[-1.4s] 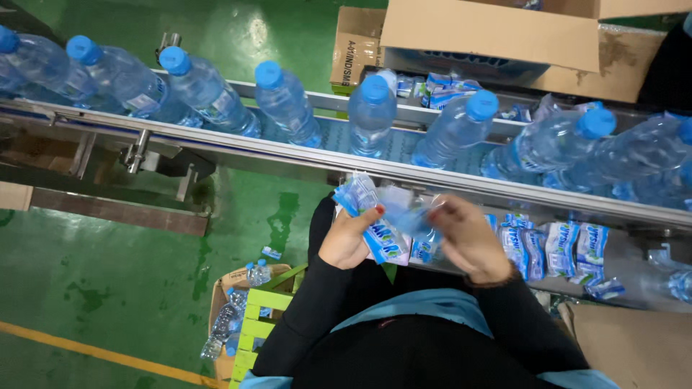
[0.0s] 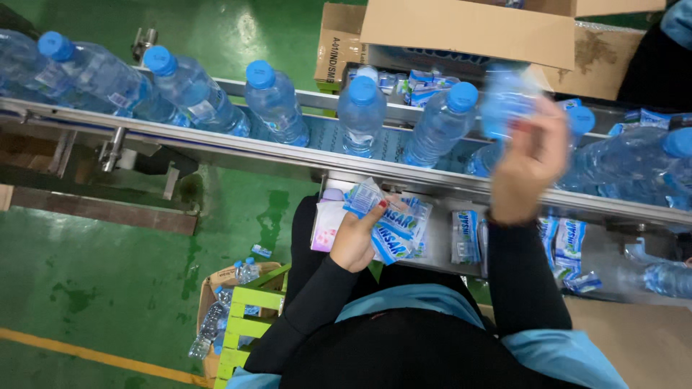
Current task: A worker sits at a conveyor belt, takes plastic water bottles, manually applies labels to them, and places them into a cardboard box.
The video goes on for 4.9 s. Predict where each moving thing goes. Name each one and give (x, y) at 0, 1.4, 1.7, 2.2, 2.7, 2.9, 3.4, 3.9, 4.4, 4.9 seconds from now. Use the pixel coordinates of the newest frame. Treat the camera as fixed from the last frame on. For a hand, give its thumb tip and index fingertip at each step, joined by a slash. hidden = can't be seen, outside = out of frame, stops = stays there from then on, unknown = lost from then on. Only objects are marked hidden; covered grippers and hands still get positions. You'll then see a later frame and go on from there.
stack of blue bottle labels: (381, 219) (380, 219) (374, 220) (355, 222) (298, 181) (247, 138) (210, 127) (278, 196) (331, 217) (246, 125)
blue label sleeve: hidden (463, 134) (424, 124) hidden hidden hidden hidden hidden hidden hidden
blue label sleeve: hidden hidden hidden hidden (513, 166) (532, 97) (410, 117) hidden hidden hidden
blue label sleeve: hidden hidden hidden hidden hidden hidden hidden hidden (378, 235) (469, 69)
left hand: (383, 210)/(391, 203) (392, 210)/(394, 202) (388, 208)/(388, 201) (367, 206)/(361, 200) (334, 176)/(319, 182) (303, 138)/(245, 130) (251, 122)/(220, 119) (287, 183)/(283, 174) (367, 227)/(339, 208) (287, 123)/(232, 114)
right hand: (520, 132)/(516, 139) (445, 145)/(510, 122) (406, 143)/(473, 97) (371, 211)/(386, 193) (559, 168)/(545, 174) (558, 106)/(553, 113) (393, 135)/(454, 92) (345, 173)/(386, 120) (391, 229)/(391, 231) (495, 80)/(498, 109)

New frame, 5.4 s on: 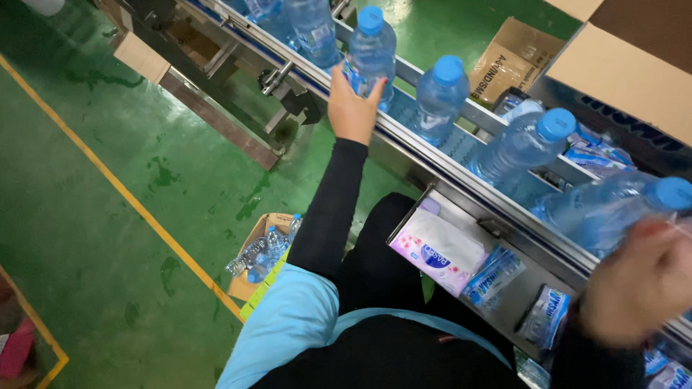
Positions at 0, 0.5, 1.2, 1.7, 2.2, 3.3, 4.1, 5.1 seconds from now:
stack of blue bottle labels: (353, 76) (310, 49) (265, 99) (337, 184) (334, 182) (368, 186) (362, 188) (384, 198)
blue label sleeve: (638, 221) (488, 113) hidden hidden hidden hidden hidden hidden
left hand: (386, 85)/(352, 70) (350, 61)/(315, 54) (303, 93)/(272, 86) (340, 181)/(345, 163) (343, 176)/(338, 170) (380, 175)/(381, 177) (372, 178)/(367, 173) (397, 192)/(399, 185)
right hand: (673, 231)/(637, 251) (471, 127)/(516, 101) (424, 37)/(423, 44) (346, 59)/outside (348, 191)/(351, 184) (400, 197)/(397, 195) (408, 148)/(440, 124) (465, 113)/(519, 87)

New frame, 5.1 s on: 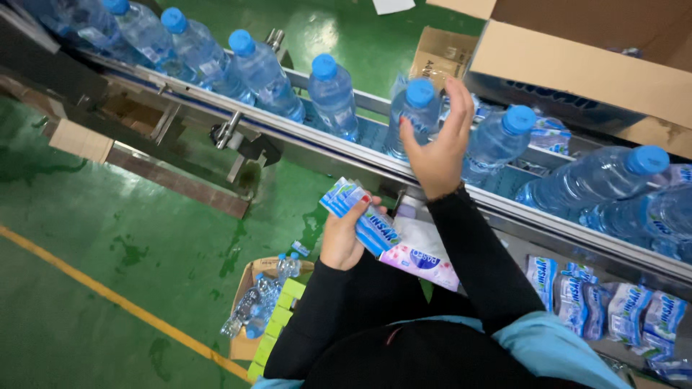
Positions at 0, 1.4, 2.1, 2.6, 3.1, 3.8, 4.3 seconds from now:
stack of blue bottle labels: (360, 216) (378, 227) (452, 231) (464, 240) (441, 245) (438, 238) (529, 282)
blue label sleeve: hidden hidden outside (581, 150) hidden hidden hidden
blue label sleeve: hidden hidden hidden hidden hidden (499, 238) (682, 246)
left hand: (370, 207)/(371, 199) (388, 217)/(390, 206) (468, 224)/(471, 215) (484, 235)/(481, 232) (457, 237)/(454, 233) (454, 227)/(451, 216) (557, 279)/(558, 281)
right hand: (411, 120)/(449, 87) (411, 149)/(473, 104) outside (559, 171)/(606, 157) (462, 165)/(547, 126) (540, 250)/(547, 234) (633, 248)/outside

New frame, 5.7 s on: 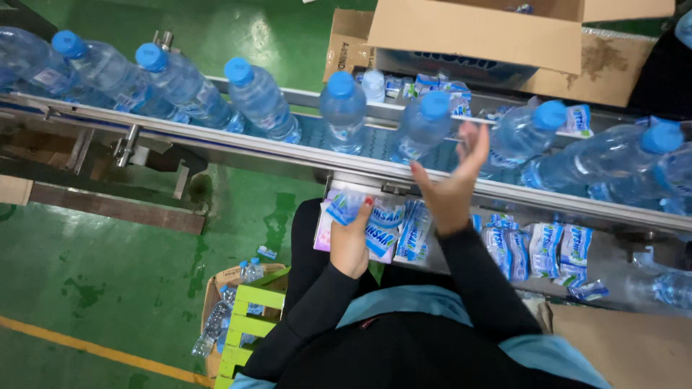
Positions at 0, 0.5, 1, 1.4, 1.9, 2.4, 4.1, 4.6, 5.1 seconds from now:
stack of blue bottle labels: (362, 221) (402, 226) (394, 225) (410, 222) (424, 219) (404, 217) (423, 221) (433, 224) (426, 221)
blue label sleeve: hidden hidden hidden hidden hidden hidden (617, 204) (592, 154) hidden
left hand: (374, 203)/(370, 199) (409, 217)/(416, 205) (400, 216)/(399, 212) (424, 209)/(420, 209) (428, 209)/(435, 200) (419, 210)/(419, 205) (435, 213)/(439, 198) (442, 216)/(453, 217) (446, 216)/(443, 213)
right hand: (410, 166)/(483, 132) (640, 175)/(620, 184) (470, 182)/(542, 164) (454, 245)/(474, 204) outside/(673, 185) (486, 196)/(522, 179) (608, 240)/(605, 226) (575, 157)/(672, 156) (492, 177)/(572, 163)

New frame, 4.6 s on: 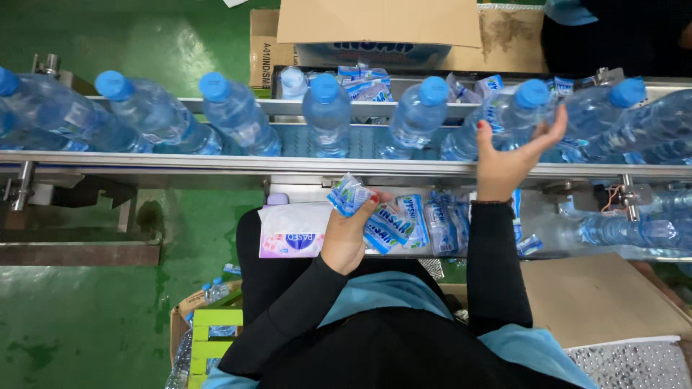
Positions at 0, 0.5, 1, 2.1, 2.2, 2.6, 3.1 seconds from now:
stack of blue bottle labels: (368, 212) (365, 210) (368, 205) (366, 206) (372, 205) (397, 208) (456, 210)
blue label sleeve: hidden hidden hidden (521, 173) (642, 142) (543, 125) hidden
left hand: (374, 203)/(385, 202) (382, 202)/(379, 199) (378, 201)/(382, 184) (380, 197)/(378, 185) (381, 201)/(384, 184) (412, 202)/(413, 199) (475, 198)/(476, 191)
right hand: (487, 125)/(562, 112) (417, 157)/(483, 132) (582, 157)/(580, 165) (558, 179)/(547, 184) (660, 153)/(649, 160) (531, 131)/(627, 116) (641, 210)/(624, 207)

